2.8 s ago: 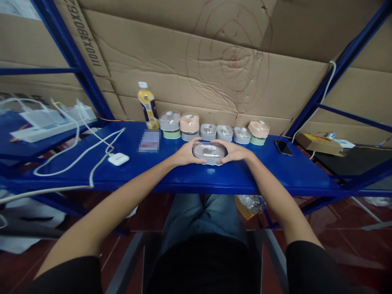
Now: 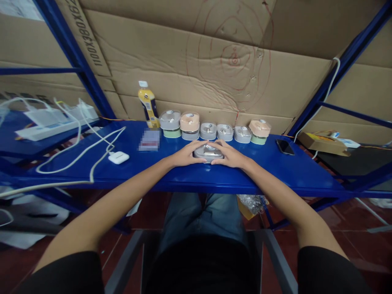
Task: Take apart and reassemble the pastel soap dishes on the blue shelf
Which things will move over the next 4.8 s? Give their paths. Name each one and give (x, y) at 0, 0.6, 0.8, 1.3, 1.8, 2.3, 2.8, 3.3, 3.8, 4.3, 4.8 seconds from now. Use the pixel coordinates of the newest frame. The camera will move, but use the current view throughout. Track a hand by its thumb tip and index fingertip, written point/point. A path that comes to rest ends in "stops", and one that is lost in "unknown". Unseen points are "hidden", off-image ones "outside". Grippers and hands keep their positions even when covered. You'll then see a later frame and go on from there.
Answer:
gray soap dish: (208, 152) (239, 120) (240, 120) (245, 125) stops
gray soap dish: (208, 131) (208, 131) (208, 131) (208, 131) (207, 134) (214, 146) (211, 146) (213, 151) (211, 149) (205, 142) (214, 151)
left hand: (206, 162)/(210, 142) (202, 150)/(201, 140) (203, 151)/(202, 142) (203, 151)/(202, 144) (201, 148)/(200, 143) (198, 145)/(195, 143) (198, 146)/(202, 138) (209, 161)/(211, 139) (209, 158)/(210, 152) (203, 150)/(202, 142) (212, 166)/(210, 137)
right hand: (211, 166)/(205, 143) (234, 127)/(245, 116) (235, 124)/(247, 117) (229, 124)/(236, 116) (204, 147)/(207, 135) (205, 143)/(217, 135) (206, 153)/(209, 136) (218, 154)/(214, 135) (230, 154)/(232, 139) (231, 155)/(231, 139) (216, 163)/(207, 142)

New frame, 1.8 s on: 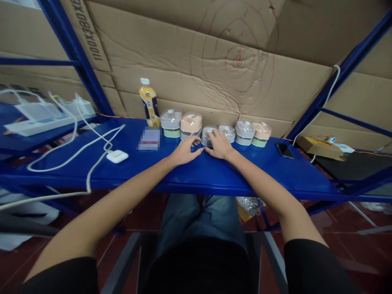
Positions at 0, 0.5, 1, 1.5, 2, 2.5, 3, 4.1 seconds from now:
gray soap dish: (208, 136) (215, 147) (212, 148) (215, 153) (213, 150) (207, 143) (216, 152) (215, 153)
left hand: (202, 150)/(201, 144) (198, 146)/(196, 144) (198, 146)/(203, 139) (209, 163)/(212, 140) (209, 159)/(211, 153) (203, 151)/(202, 143) (213, 168)/(211, 138) (211, 167)/(213, 144)
right hand: (205, 148)/(208, 136) (206, 144)/(217, 136) (207, 155)/(210, 137) (219, 156)/(215, 136) (231, 156)/(232, 141) (231, 157)/(231, 141) (217, 165)/(208, 144) (215, 165)/(207, 145)

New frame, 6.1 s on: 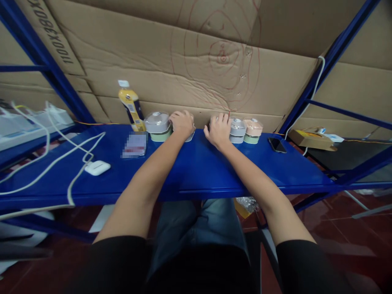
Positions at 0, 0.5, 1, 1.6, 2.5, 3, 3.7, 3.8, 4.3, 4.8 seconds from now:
peach soap dish: (183, 121) (207, 144) (205, 152) (199, 146) (205, 153) (206, 154) (203, 139) (204, 136) stops
gray soap dish: (190, 136) (190, 136) (190, 136) (190, 136) (190, 136) (190, 136) (190, 136) (190, 136) (187, 132) (183, 150)
left hand: (199, 126)/(185, 113) (205, 157)/(208, 130) (205, 167)/(202, 137) (197, 152)/(196, 149) (206, 165)/(202, 137) (207, 167)/(205, 139) (207, 148)/(197, 134) (209, 143)/(198, 132) (195, 140)/(190, 128) (188, 155)/(174, 143)
right hand: (204, 126)/(212, 119) (204, 152)/(207, 128) (201, 161)/(202, 142) (217, 143)/(221, 136) (202, 161)/(198, 143) (202, 163)/(198, 145) (211, 141)/(213, 135) (211, 141)/(213, 136) (211, 141)/(213, 140) (210, 141)/(212, 142)

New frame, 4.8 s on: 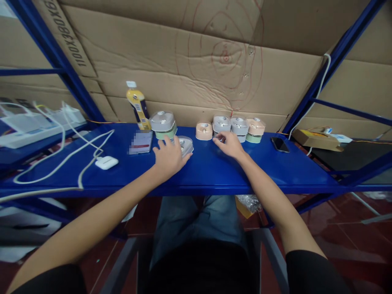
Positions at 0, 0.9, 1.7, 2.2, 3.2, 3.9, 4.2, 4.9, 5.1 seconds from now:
gray soap dish: (184, 146) (206, 153) (193, 142) (206, 150) (194, 121) (204, 122) stops
gray soap dish: (162, 121) (162, 121) (162, 121) (162, 121) (162, 121) (162, 121) (165, 121) (209, 148) (210, 151)
left hand: (190, 153)/(177, 141) (205, 162)/(208, 147) (193, 148)/(192, 142) (208, 165)/(207, 136) (202, 128)/(184, 118) (197, 114)/(186, 108) (181, 115)/(156, 111) (210, 163)/(212, 133) (210, 164)/(211, 135)
right hand: (212, 139)/(214, 141) (218, 146)/(221, 135) (226, 153)/(227, 140) (205, 160)/(199, 141) (236, 118)/(228, 120) (238, 119)/(230, 126) (236, 120)/(229, 128) (206, 163)/(204, 139) (209, 155)/(209, 140)

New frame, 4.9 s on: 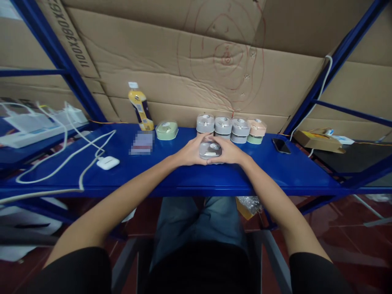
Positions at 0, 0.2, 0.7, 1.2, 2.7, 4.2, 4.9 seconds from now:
gray soap dish: (210, 149) (212, 152) (205, 145) (199, 142) (182, 142) (187, 131) (187, 131)
green soap dish: (167, 130) (167, 130) (167, 130) (167, 130) (167, 130) (202, 139) (211, 153)
left hand: (211, 164)/(213, 134) (211, 165)/(212, 136) (202, 152)/(203, 149) (197, 150)/(196, 139) (191, 149)/(175, 137) (199, 150)/(196, 127) (208, 163)/(213, 151)
right hand: (207, 163)/(205, 139) (211, 156)/(211, 140) (225, 149)/(228, 140) (225, 147)/(226, 134) (205, 148)/(203, 142) (208, 147)/(211, 129) (226, 135)/(226, 130)

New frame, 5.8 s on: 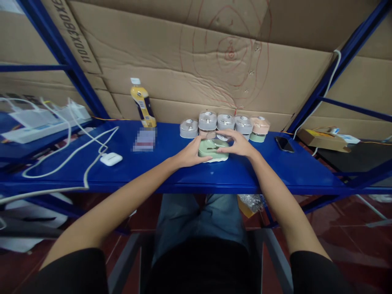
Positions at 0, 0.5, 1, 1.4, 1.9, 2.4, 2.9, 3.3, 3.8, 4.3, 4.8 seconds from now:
gray soap dish: (243, 124) (243, 124) (243, 124) (243, 124) (241, 124) (226, 123) stops
gray soap dish: (226, 122) (226, 122) (226, 122) (226, 122) (224, 122) (208, 121) stops
peach soap dish: (206, 133) (206, 133) (206, 133) (206, 133) (206, 134) (190, 133) stops
gray soap dish: (208, 120) (208, 120) (208, 120) (208, 120) (206, 121) (189, 120) stops
gray soap dish: (189, 128) (189, 128) (189, 128) (189, 128) (191, 133) (173, 131) stops
green soap dish: (213, 149) (214, 150) (212, 149) (187, 111) (189, 119) (171, 118) stops
peach soap dish: (260, 125) (260, 125) (260, 125) (260, 125) (257, 125) (243, 123) (253, 107) (211, 148) (210, 151) (211, 148) (189, 139)
green soap dish: (258, 137) (258, 137) (258, 137) (258, 137) (256, 137) (240, 136) (243, 131) stops
gray soap dish: (225, 133) (225, 133) (225, 133) (225, 133) (223, 135) (208, 134) stops
gray soap dish: (244, 136) (244, 136) (244, 136) (244, 136) (239, 136) (225, 136) stops
left hand: (212, 159)/(210, 138) (214, 165)/(214, 137) (211, 160)/(211, 138) (193, 120)/(174, 108) (188, 116)/(179, 112) (172, 116)/(162, 111) (184, 111)/(174, 102) (209, 160)/(208, 133) (210, 163)/(209, 135) (209, 156)/(213, 150) (189, 146)/(185, 143)
right hand: (217, 151)/(213, 134) (210, 160)/(205, 142) (213, 154)/(209, 137) (271, 119)/(272, 120) (262, 122)/(262, 121) (236, 129)/(252, 118) (249, 117)/(261, 104) (218, 160)/(211, 138) (213, 153)/(213, 135) (229, 151)/(231, 140) (234, 158)/(232, 143)

